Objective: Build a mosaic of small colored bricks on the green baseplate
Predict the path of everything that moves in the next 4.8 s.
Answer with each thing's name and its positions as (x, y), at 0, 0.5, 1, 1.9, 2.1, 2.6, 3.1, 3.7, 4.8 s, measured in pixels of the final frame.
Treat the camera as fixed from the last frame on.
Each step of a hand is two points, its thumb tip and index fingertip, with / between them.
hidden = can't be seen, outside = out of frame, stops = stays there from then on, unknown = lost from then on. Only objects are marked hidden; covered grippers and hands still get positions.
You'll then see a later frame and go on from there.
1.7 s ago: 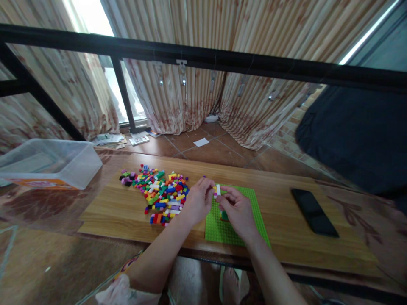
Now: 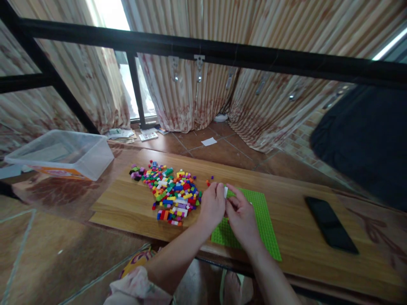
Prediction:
long white brick: (226, 192) (226, 193) (246, 194) (259, 195) (256, 197) (238, 210) (239, 211) (202, 216) (201, 220)
left hand: (221, 185)/(223, 196) (225, 184)/(225, 196) (217, 202)/(212, 205) (209, 202)/(207, 198) (209, 200)/(207, 197) (229, 213)/(234, 213) (226, 212)/(230, 214) (177, 177)/(181, 180) (199, 190)/(198, 196)
right hand: (223, 200)/(224, 186) (225, 198)/(224, 188) (247, 196)/(245, 188) (254, 198)/(257, 189) (250, 200)/(252, 195) (236, 212)/(235, 209) (237, 212)/(233, 208) (204, 214)/(200, 207) (199, 199)/(195, 199)

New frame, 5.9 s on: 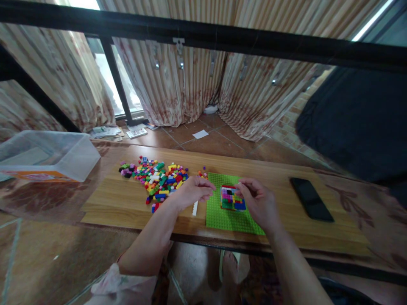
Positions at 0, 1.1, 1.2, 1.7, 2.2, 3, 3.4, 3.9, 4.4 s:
small lilac brick: hidden hidden hidden hidden hidden (224, 192) (223, 194) (237, 193) (234, 192)
left hand: (213, 192)/(216, 192) (217, 202)/(221, 205) (216, 202)/(221, 205) (217, 204)/(223, 207) (217, 206)/(223, 208) (221, 193)/(227, 194) (227, 196)/(228, 193) (217, 192)/(222, 192) (217, 193)/(222, 194)
right hand: (239, 185)/(237, 184) (227, 201)/(224, 202) (225, 201)/(223, 202) (225, 201)/(224, 202) (225, 202)/(224, 204) (229, 193)/(226, 191) (223, 196)/(220, 197) (235, 193)/(232, 192) (236, 196)/(233, 195)

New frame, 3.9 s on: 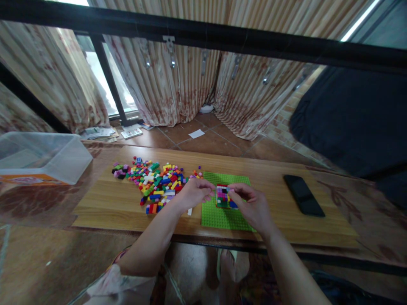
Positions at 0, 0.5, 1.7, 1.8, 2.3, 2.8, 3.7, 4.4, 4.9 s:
left hand: (212, 191)/(216, 191) (212, 192)/(216, 193) (212, 202)/(217, 202) (212, 202)/(217, 203) (211, 201)/(216, 204) (212, 202)/(217, 205) (227, 188)/(223, 193) (227, 191)/(226, 191) (216, 198)/(214, 204)
right hand: (229, 192)/(226, 191) (230, 194)/(227, 194) (222, 202)/(219, 203) (223, 202)/(219, 203) (224, 200)/(224, 200) (222, 200)/(223, 203) (228, 192)/(223, 190) (230, 194)/(226, 193) (225, 202)/(224, 200)

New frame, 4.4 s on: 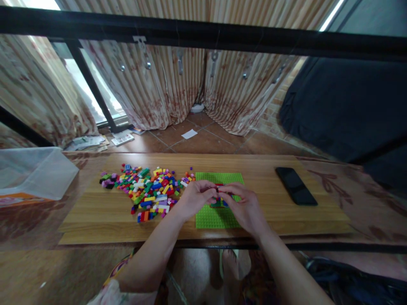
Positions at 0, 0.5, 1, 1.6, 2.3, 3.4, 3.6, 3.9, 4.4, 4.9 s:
small yellow brick: hidden hidden hidden hidden hidden hidden hidden (184, 195) (225, 199) (223, 203)
left hand: (218, 191)/(218, 191) (208, 199)/(208, 205) (208, 202)/(209, 208) (209, 200)/(210, 207) (191, 178)/(193, 183) (174, 174)/(179, 178) (174, 175)/(178, 178) (181, 178)/(184, 182) (199, 189)/(203, 194) (214, 208)/(220, 211)
right hand: (221, 193)/(217, 193) (218, 202)/(217, 200) (217, 201)/(217, 200) (217, 200)/(221, 198) (215, 195)/(212, 196) (182, 204)/(179, 201) (180, 201)/(179, 199) (184, 197)/(181, 195) (222, 202)/(220, 197) (224, 206)/(218, 203)

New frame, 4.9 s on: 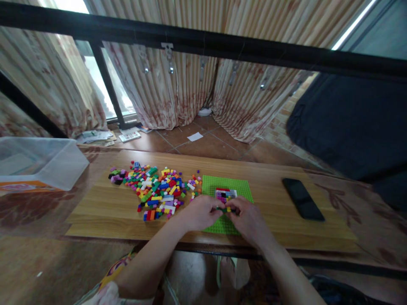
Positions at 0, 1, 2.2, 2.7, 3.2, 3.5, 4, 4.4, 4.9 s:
left hand: (221, 213)/(226, 216) (224, 218)/(227, 223) (181, 168)/(184, 169) (182, 170)/(185, 172) (190, 175)/(193, 178) (204, 187)/(206, 190) (209, 198)/(211, 199) (209, 204)/(211, 204) (208, 205)/(210, 206)
right hand: (230, 212)/(224, 208) (230, 204)/(235, 204) (205, 198)/(201, 200) (192, 202)/(189, 206) (200, 198)/(197, 200) (229, 199)/(227, 201) (227, 205)/(225, 207) stops

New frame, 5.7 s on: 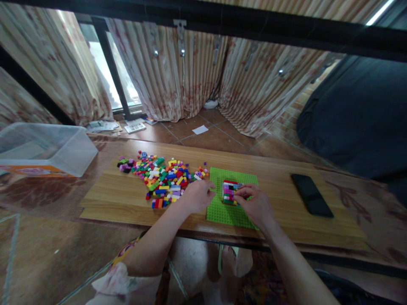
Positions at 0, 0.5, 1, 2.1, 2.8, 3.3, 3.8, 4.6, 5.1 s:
short white brick: hidden hidden hidden hidden hidden (213, 184) (227, 198) stops
left hand: (214, 194)/(216, 194) (207, 184)/(211, 187) (187, 164)/(190, 162) (179, 161)/(183, 160) (193, 171)/(195, 173) (214, 185)/(213, 184) (223, 200)/(225, 201) (225, 197)/(225, 200) (224, 196)/(225, 199)
right hand: (234, 196)/(234, 197) (241, 187)/(240, 189) (202, 202)/(200, 202) (199, 182)/(199, 181) (201, 179)/(199, 180) (218, 187)/(214, 187) (231, 200)/(227, 201) (232, 199)/(233, 202) (232, 198)/(234, 202)

